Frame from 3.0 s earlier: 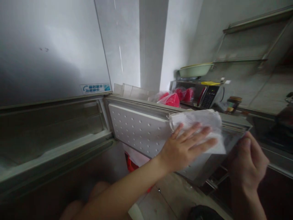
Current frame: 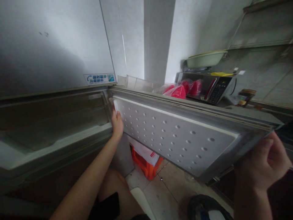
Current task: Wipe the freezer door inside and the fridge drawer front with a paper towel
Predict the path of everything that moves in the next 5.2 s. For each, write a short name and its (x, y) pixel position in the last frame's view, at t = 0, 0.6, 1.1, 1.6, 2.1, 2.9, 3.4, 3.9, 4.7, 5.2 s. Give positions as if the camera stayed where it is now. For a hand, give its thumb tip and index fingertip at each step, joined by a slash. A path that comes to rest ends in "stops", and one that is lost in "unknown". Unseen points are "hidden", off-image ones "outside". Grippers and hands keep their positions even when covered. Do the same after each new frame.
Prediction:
white paper towel: (114, 108) (201, 149) (209, 149) (132, 117) (127, 117) (166, 149) (120, 123) (179, 160) (182, 168) (137, 140)
left hand: (119, 111)/(118, 104) (191, 158)/(210, 152) (201, 163)/(218, 159) (136, 129)/(137, 117) (134, 127)/(131, 116) (163, 158)/(175, 155) (124, 127)/(122, 121) (177, 168)/(189, 164) (180, 181)/(189, 180) (133, 147)/(143, 147)

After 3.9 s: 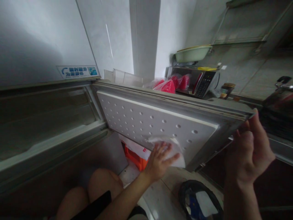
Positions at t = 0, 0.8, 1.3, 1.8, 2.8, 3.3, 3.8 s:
white paper towel: (168, 151) (171, 158) (128, 136) (103, 128) (167, 151) (138, 142) hidden
left hand: (167, 159)/(177, 154) (170, 170)/(178, 169) (124, 143)/(134, 143) (103, 129)/(101, 123) (168, 161)/(175, 152) (138, 148)/(146, 142) unknown

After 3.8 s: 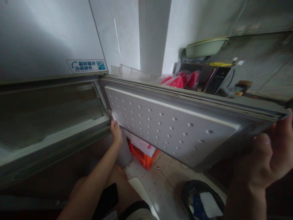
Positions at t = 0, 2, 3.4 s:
white paper towel: hidden (113, 115) (142, 120)
right hand: (252, 140)/(290, 114) (259, 140)/(290, 117) outside

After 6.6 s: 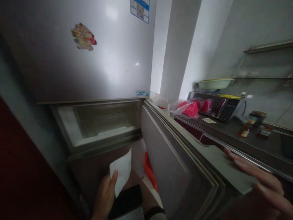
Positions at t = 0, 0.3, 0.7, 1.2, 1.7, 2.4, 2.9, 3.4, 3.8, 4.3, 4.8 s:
white paper towel: hidden (88, 186) outside (16, 206) (39, 181) (50, 163) (110, 134) (128, 133) (150, 104) (145, 106) (136, 107)
silver freezer door with white dimpled lining: (170, 156) (141, 159) (105, 141) (111, 124) (115, 120) (111, 119) stops
right hand: (268, 205)/(259, 191) outside (12, 171)/(2, 151) (29, 127)/(24, 121) (36, 123)/(32, 119) (71, 131)/(62, 127) unknown

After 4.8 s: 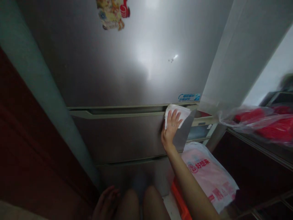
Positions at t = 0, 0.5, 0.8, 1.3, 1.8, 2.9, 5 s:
white paper towel: (176, 117) (104, 127) (78, 117) (96, 156) (83, 129) (90, 139) (111, 154)
right hand: (166, 124)/(170, 112) (104, 138)/(93, 128) (81, 129)/(68, 121) (96, 165)/(89, 160) (84, 138)/(76, 133) (89, 149)/(83, 143) (117, 157)/(117, 157)

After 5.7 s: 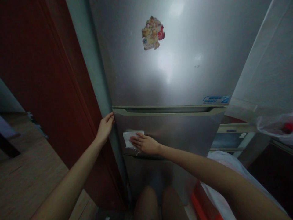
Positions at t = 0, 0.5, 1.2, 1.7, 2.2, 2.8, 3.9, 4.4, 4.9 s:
white paper towel: (133, 140) (134, 141) (134, 138) (135, 137) (135, 137) (133, 138) (137, 151) (142, 122) (144, 155)
left hand: (114, 116)/(116, 112) (114, 116)/(116, 112) (115, 116)/(116, 112) (115, 116)/(116, 111) (115, 116)/(116, 111) (116, 117)/(110, 108) (126, 118)/(132, 114) stops
right hand: (137, 148)/(132, 143) (132, 157)/(133, 149) (136, 144)/(127, 143) (137, 144)/(134, 142) (138, 145)/(136, 144) (135, 146)/(132, 144) (141, 158)/(137, 155) (144, 130)/(139, 127) (149, 163)/(148, 161)

